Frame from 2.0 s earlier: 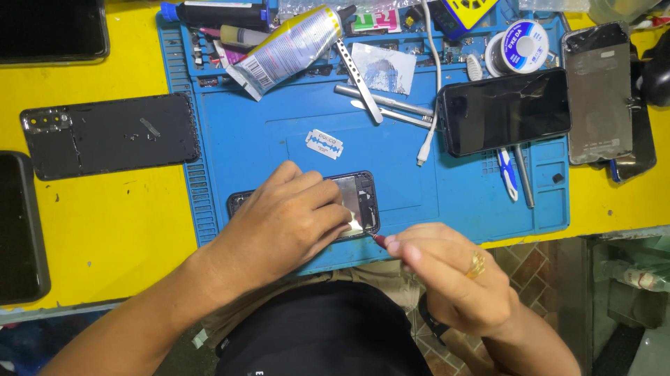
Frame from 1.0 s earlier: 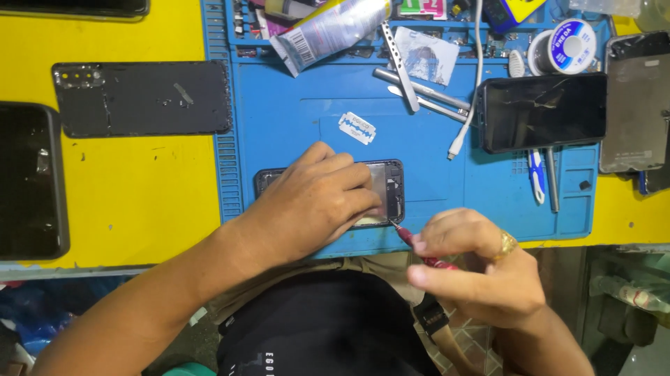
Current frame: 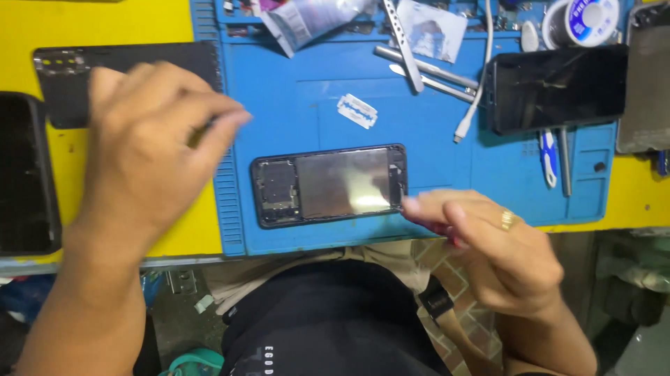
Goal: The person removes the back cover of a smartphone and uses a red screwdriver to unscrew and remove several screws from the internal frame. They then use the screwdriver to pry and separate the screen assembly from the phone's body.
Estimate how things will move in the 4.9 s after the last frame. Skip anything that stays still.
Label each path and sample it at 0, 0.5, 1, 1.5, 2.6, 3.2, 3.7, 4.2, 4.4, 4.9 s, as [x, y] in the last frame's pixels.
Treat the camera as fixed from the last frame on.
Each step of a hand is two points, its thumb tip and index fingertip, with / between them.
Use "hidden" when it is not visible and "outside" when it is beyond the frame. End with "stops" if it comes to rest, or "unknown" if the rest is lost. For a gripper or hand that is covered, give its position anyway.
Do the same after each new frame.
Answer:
red precision screwdriver: [435, 227] [459, 227] [460, 196] [452, 203] [502, 156] [448, 211] [473, 219] [476, 270] [531, 240] [453, 215]
left hand: [248, 119]/[234, 116] [393, 210]/[385, 208] [414, 237]/[419, 232] [379, 215]/[379, 227] [149, 120]/[154, 108] [308, 197]/[311, 178] unknown
right hand: [439, 247]/[449, 218] [498, 242]/[532, 224] [500, 185]/[516, 131] [499, 181]/[484, 121] [539, 153]/[570, 115] [465, 208]/[508, 173] [500, 216]/[529, 172] [487, 262]/[528, 230] [551, 250]/[620, 223] [481, 225]/[510, 211]

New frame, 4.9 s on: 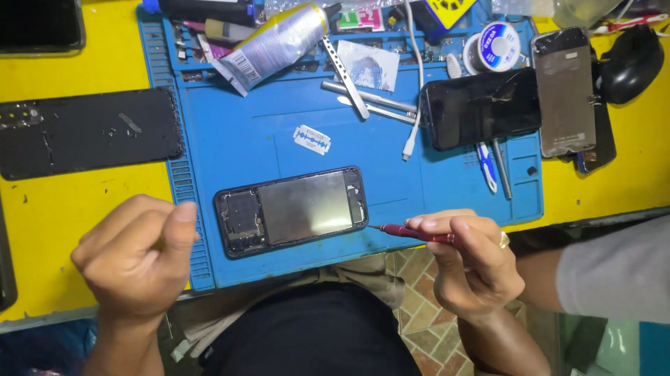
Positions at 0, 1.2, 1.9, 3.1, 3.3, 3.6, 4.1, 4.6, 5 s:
red precision screwdriver: [415, 234] [389, 242] [383, 236] [410, 265] [436, 268] [422, 198] [402, 176] [380, 178] [382, 168]
left hand: [188, 203]/[180, 246] [274, 258]/[253, 194] [276, 255]/[255, 193] [346, 248]/[340, 240] [341, 240]/[331, 237] [237, 215]/[213, 229] [191, 213]/[167, 210] [194, 209]/[172, 210] [149, 182]/[138, 184]
right hand: [442, 240]/[461, 226] [380, 275]/[392, 256] [388, 285]/[394, 250] [480, 276]/[427, 272] [480, 289]/[520, 277] [447, 202]/[481, 179] [425, 177]/[442, 150] [389, 189]/[388, 178] [399, 170]/[393, 153]

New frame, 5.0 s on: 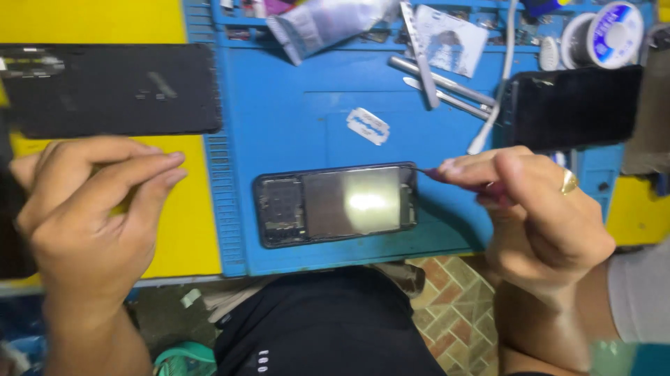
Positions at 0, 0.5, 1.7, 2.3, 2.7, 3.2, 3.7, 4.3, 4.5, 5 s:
red precision screwdriver: [463, 181] [465, 178] [492, 192] [518, 189] [488, 183] [467, 191] [464, 185] [491, 187] [501, 201] [491, 179]
left hand: [184, 158]/[172, 159] [130, 94]/[124, 79] [409, 177]/[394, 173] [422, 154]/[387, 159] [404, 154]/[389, 149] [411, 160]/[392, 154] [407, 162]/[391, 158] [409, 180]/[403, 163] [428, 184]/[415, 177] [190, 104]/[175, 90]
right hand: [477, 181]/[489, 170] [476, 185]/[483, 163] [519, 203]/[569, 176] [538, 199]/[627, 176] [506, 185]/[556, 162] [451, 203]/[487, 192] [445, 205]/[484, 178] [511, 193]/[549, 160] [521, 207]/[572, 184] [473, 177]/[499, 134]

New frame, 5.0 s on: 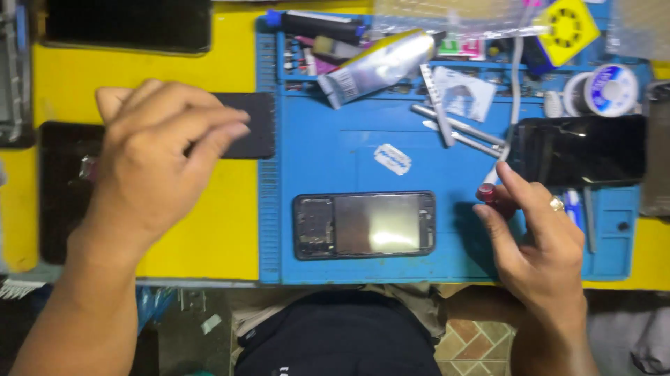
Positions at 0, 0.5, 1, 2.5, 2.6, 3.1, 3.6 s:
red precision screwdriver: [499, 205] [487, 203] [480, 203] [504, 212] stops
black smartphone with exposed internal frame: [363, 225] [363, 225] [363, 225] [397, 183] [383, 181] [360, 189] [322, 190]
left hand: [251, 134]/[243, 123] [199, 113]/[186, 115] [247, 171]/[209, 174] [372, 216]/[395, 167] [359, 218]/[391, 161] [345, 225]/[377, 160] [307, 162]/[336, 135]
right hand: [484, 205]/[505, 167] [469, 186]/[482, 167] [467, 187]/[479, 169] [409, 235]/[410, 170] [402, 232]/[397, 181] [379, 227]/[390, 193] [418, 237]/[396, 216]

